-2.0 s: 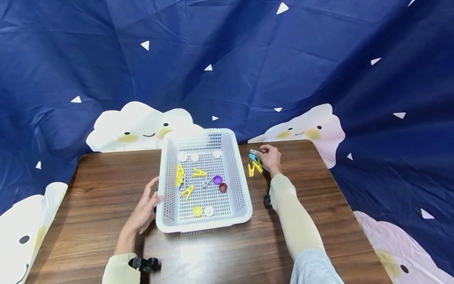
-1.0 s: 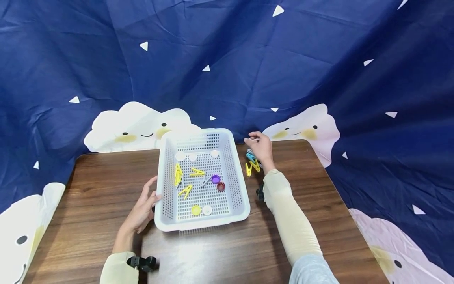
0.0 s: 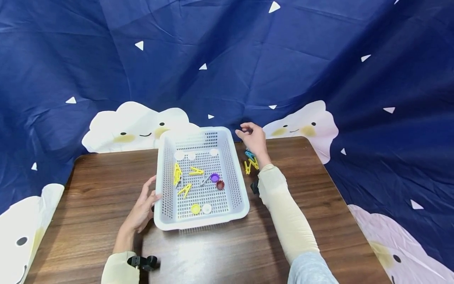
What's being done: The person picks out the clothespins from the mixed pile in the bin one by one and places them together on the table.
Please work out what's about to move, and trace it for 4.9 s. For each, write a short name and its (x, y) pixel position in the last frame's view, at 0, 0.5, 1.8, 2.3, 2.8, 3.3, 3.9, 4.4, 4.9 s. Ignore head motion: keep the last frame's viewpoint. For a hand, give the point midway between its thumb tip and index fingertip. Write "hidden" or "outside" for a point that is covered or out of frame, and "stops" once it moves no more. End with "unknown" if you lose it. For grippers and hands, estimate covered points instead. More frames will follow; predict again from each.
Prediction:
right hand: (244, 129) (240, 127) (220, 137) (210, 148) (198, 159) (197, 166) (197, 171) (198, 171) (200, 167)

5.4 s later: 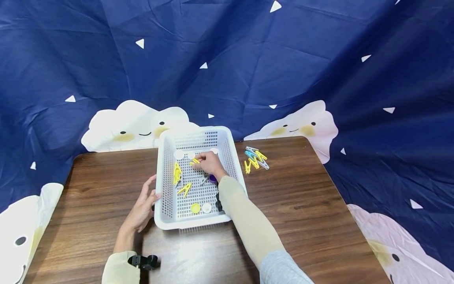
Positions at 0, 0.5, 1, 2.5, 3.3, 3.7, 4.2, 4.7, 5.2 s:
yellow clothespin: (194, 162) (196, 156) (200, 151) (212, 141) (222, 136) (227, 134) (233, 132) (242, 133) (249, 136)
right hand: (199, 162) (200, 157) (204, 152) (216, 141) (226, 136) (231, 134) (237, 132) (246, 134) (253, 137)

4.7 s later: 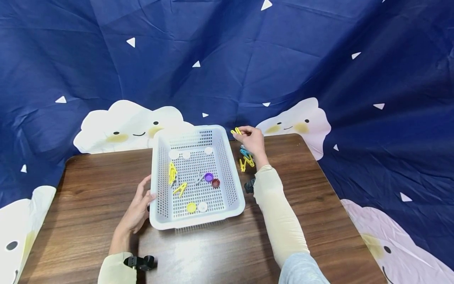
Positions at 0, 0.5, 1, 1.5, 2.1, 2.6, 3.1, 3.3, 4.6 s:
yellow clothespin: (236, 132) (243, 134) (251, 138) (257, 141) (260, 149) (261, 154) (261, 156) stops
right hand: (241, 132) (247, 136) (256, 138) (262, 142) (266, 148) (268, 154) (268, 157) (268, 157) (266, 148)

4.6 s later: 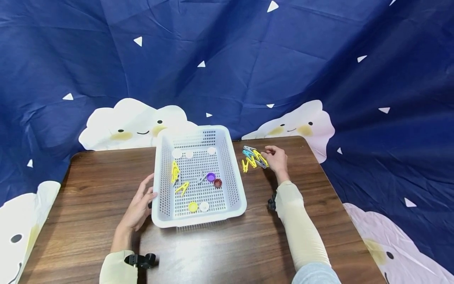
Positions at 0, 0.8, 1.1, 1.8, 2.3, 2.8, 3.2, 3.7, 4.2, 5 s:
right hand: (269, 150) (261, 143) (258, 140) (252, 135) (244, 133) (239, 131) (235, 130) (229, 132) (219, 136) (208, 144)

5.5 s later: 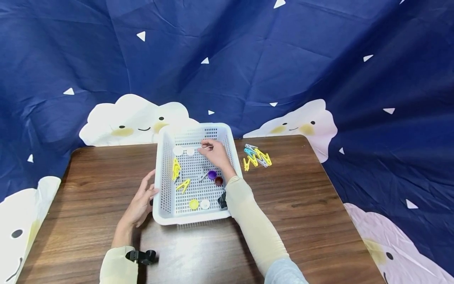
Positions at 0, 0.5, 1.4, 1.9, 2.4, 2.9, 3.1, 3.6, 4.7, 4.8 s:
yellow clothespin: (177, 164) (177, 164) (177, 164) (177, 164) (175, 164) (175, 164) (174, 164) (176, 163) (186, 153) (187, 150)
right hand: (205, 146) (198, 153) (187, 161) (182, 161) (179, 162) (179, 162) (179, 163) (181, 162) (191, 151) (193, 149)

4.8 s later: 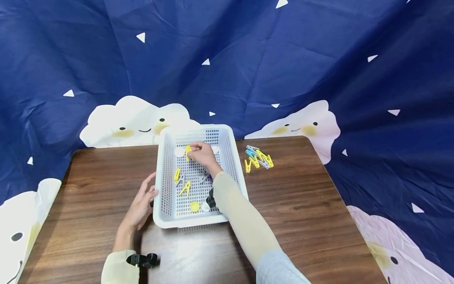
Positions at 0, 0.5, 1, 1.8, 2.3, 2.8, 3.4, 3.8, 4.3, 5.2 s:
yellow clothespin: (188, 152) (193, 146) (202, 143) (212, 142) (222, 137) (233, 133) (241, 132) (247, 137) (256, 139) (266, 147)
right hand: (194, 150) (199, 146) (207, 141) (218, 139) (228, 135) (238, 131) (247, 131) (253, 135) (262, 138) (271, 144)

